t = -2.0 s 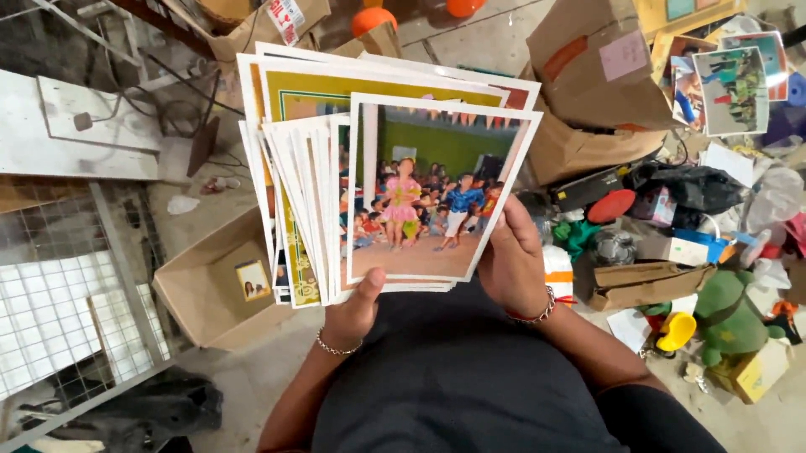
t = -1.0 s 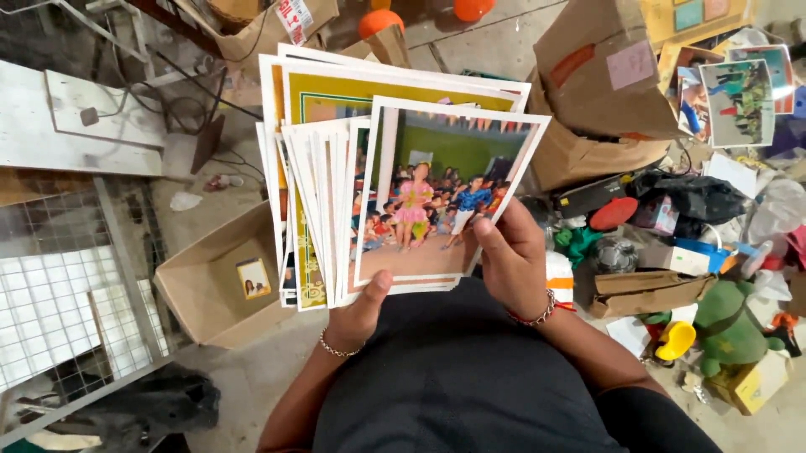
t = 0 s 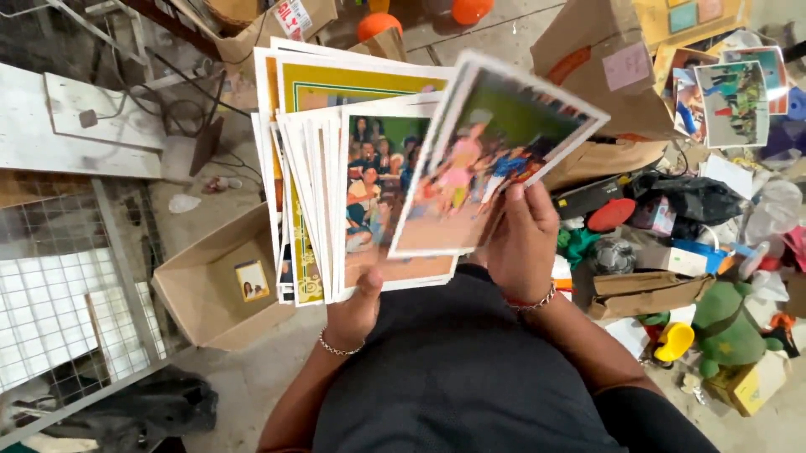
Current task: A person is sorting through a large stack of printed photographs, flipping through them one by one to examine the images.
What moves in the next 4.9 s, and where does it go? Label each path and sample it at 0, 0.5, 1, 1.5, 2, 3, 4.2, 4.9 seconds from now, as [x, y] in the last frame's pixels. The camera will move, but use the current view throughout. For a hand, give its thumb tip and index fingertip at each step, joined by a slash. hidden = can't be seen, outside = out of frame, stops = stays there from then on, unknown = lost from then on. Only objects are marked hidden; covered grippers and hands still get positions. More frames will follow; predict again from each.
stack of printed photographs: [353, 170] [374, 170] [399, 173] [400, 176] [400, 177] [361, 175] [396, 165] [364, 160]
photo of girl in pink dress and boy dancing: [485, 157] [527, 129] [528, 124] hidden hidden hidden hidden hidden
photo of boy in blue shirt and white shorts: [375, 189] [415, 196] [426, 198] [439, 203] [440, 211] [520, 157] hidden hidden
photo of dancer in yellow skirt: hidden hidden hidden hidden hidden [409, 200] [431, 199] [518, 148]
left hand: [378, 283]/[360, 250] [377, 276]/[366, 249] [389, 275]/[351, 227] [405, 285]/[350, 230] [397, 286]/[363, 233] [373, 272]/[349, 228] [403, 271]/[372, 219] [363, 260]/[343, 217]
right hand: [516, 192]/[512, 167] [515, 186]/[516, 164] [499, 200]/[486, 168] [473, 223]/[475, 196] [478, 229]/[477, 197] [540, 174]/[533, 157] [454, 226]/[478, 170] [551, 162]/[536, 148]

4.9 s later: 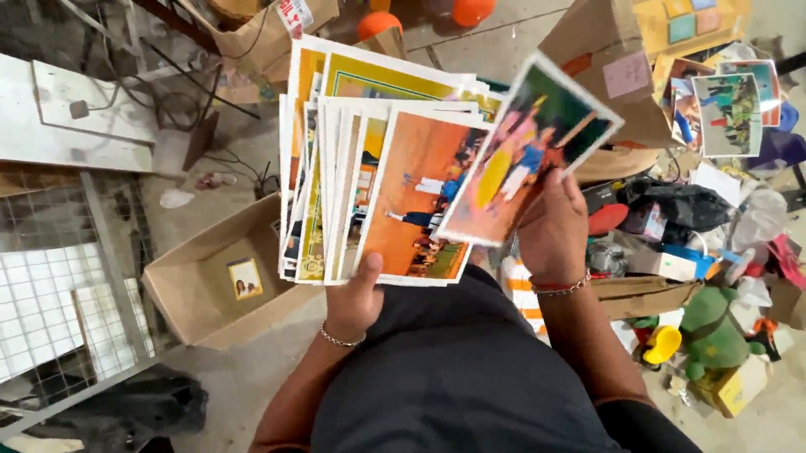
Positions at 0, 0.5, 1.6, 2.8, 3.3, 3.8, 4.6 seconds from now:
stack of printed photographs: [371, 161] [388, 175] [556, 227] [543, 227] [567, 229] [569, 229] [605, 214]
photo of performers on orange floor: [418, 195] [439, 206] [662, 222] [751, 229] [753, 226] [746, 225] [755, 172]
left hand: [369, 262]/[349, 218] [379, 276]/[356, 238] [557, 290]/[532, 245] [564, 297]/[543, 271] [592, 293]/[572, 263] [598, 296]/[576, 266] [599, 289]/[577, 249]
right hand: [560, 168]/[545, 154] [520, 188]/[505, 169] [690, 230]/[664, 182] [781, 204]/[736, 156] [783, 195]/[742, 155] [777, 194]/[740, 165] [775, 185]/[731, 167]

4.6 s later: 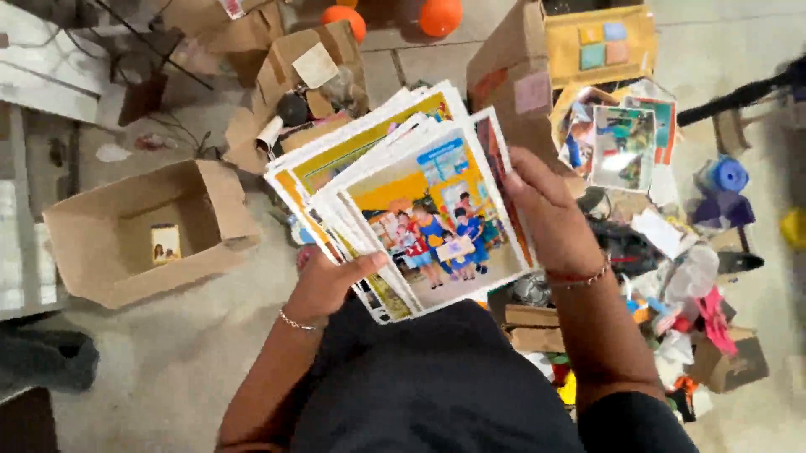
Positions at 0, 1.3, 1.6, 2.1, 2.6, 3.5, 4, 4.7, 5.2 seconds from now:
stack of printed photographs: [397, 199] [420, 179] [418, 187] [419, 186] [412, 183] [404, 178] [405, 167] [406, 156] [403, 159]
photo of family with certificate in yellow classroom: [435, 220] [428, 208] [442, 218] [469, 218] [461, 216] [456, 186] [470, 162] [477, 145] [470, 157]
left hand: [372, 273]/[370, 231] [391, 349]/[397, 266] [383, 287]/[366, 239] [383, 293]/[363, 240] [383, 288]/[352, 235] [378, 277]/[347, 227] [383, 266]/[352, 218] [386, 255]/[356, 211] [378, 256]/[352, 214]
right hand: [512, 180]/[482, 157] [474, 216]/[502, 170] [480, 221]/[499, 177] [489, 232]/[499, 183] [479, 227]/[490, 184] [467, 222]/[484, 177] [472, 211]/[491, 167] [474, 202]/[495, 161] [473, 204]/[486, 189]

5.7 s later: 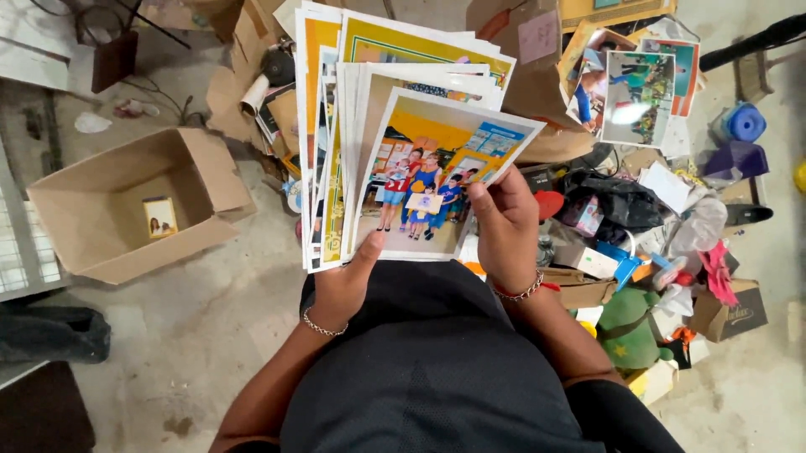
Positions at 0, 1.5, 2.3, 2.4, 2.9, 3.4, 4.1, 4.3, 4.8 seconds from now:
stack of printed photographs: [384, 132] [387, 146] [388, 153] [372, 151] [353, 133] [357, 129] [399, 205] [400, 217] [399, 224]
photo of family with certificate in yellow classroom: [441, 179] [461, 220] [605, 150] [597, 152] [632, 93] stops
photo of class group in blue smocks: hidden [384, 145] [412, 174] [399, 172] [387, 148] [399, 145] [433, 204] [438, 215] [439, 218]
left hand: [374, 244]/[344, 199] [361, 228]/[329, 193] [356, 235]/[322, 200] [346, 233]/[310, 202] [352, 218]/[310, 190] [410, 280]/[364, 232] [388, 283]/[379, 240] [376, 287]/[363, 238] [394, 295]/[373, 246]
right hand: [474, 181]/[467, 168] [488, 193]/[486, 189] [610, 163]/[609, 166] [599, 165]/[598, 167] [557, 138]/[560, 137] [464, 176]/[460, 102] [502, 213]/[463, 145] [509, 220]/[469, 150] [507, 223]/[466, 155]

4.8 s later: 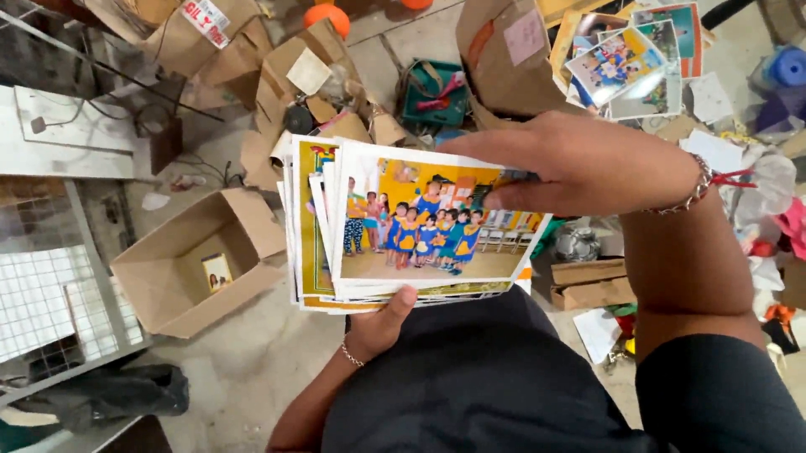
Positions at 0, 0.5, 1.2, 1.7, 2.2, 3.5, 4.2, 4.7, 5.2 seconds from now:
stack of printed photographs: [401, 226] [391, 227] [388, 214] [387, 205] [388, 204] [384, 201] [391, 181] [368, 174] [379, 174]
photo of class group in blue smocks: [437, 214] [426, 211] [423, 185] [426, 161] [427, 140] [421, 139] [607, 53] [638, 84] [601, 73]
photo of teacher with small child: hidden hidden hidden hidden hidden hidden [426, 195] [405, 187] [409, 187]
left hand: [414, 297]/[388, 255] [403, 286]/[373, 252] [399, 271]/[365, 237] [399, 261]/[366, 230] [396, 256]/[371, 230] [396, 251]/[365, 222] [387, 227]/[357, 174] [368, 202]/[349, 140] [382, 192]/[372, 143]
right hand: [492, 203]/[440, 148] [478, 202]/[433, 145] [470, 165]/[434, 114] [471, 147]/[490, 122] [472, 134]/[478, 115] [472, 135]/[477, 114] [623, 81]/[626, 93] [622, 126]/[641, 108] [513, 155]/[496, 136]

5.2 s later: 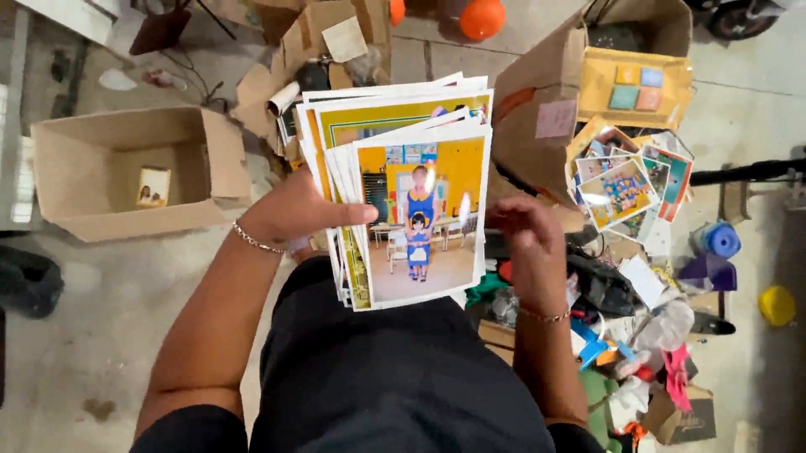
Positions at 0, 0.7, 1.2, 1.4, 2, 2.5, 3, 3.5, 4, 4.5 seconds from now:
stack of printed photographs: [397, 191] [398, 216] [376, 218] [378, 217] [391, 217] [363, 223] [372, 218] [383, 207] [397, 196] [394, 206]
photo of teacher with small child: [419, 216] [457, 182] [602, 202] stops
photo of three children wearing sashes: hidden [416, 236] [393, 239] [401, 238] [415, 237] [458, 217] [579, 197] [620, 194] [635, 176] [635, 176]
photo of girl holding blue flag: hidden hidden hidden hidden hidden [378, 244] [402, 233] [412, 223] [422, 213] [533, 176]
left hand: [395, 212]/[402, 157] [366, 225]/[373, 186] [348, 228]/[358, 186] [352, 232]/[361, 187] [362, 233]/[373, 195] [349, 238]/[354, 193] [347, 234]/[353, 190] [360, 222]/[368, 176] [380, 207]/[386, 165] [372, 213]/[380, 172]
right hand: [517, 228]/[506, 201] [552, 210]/[542, 201] [628, 215]/[622, 214] [625, 225]/[628, 238] [450, 257]/[469, 245] [508, 223]/[495, 238] [601, 215]/[589, 218] [614, 222]/[633, 236] [472, 235]/[479, 214] [553, 210]/[542, 216]

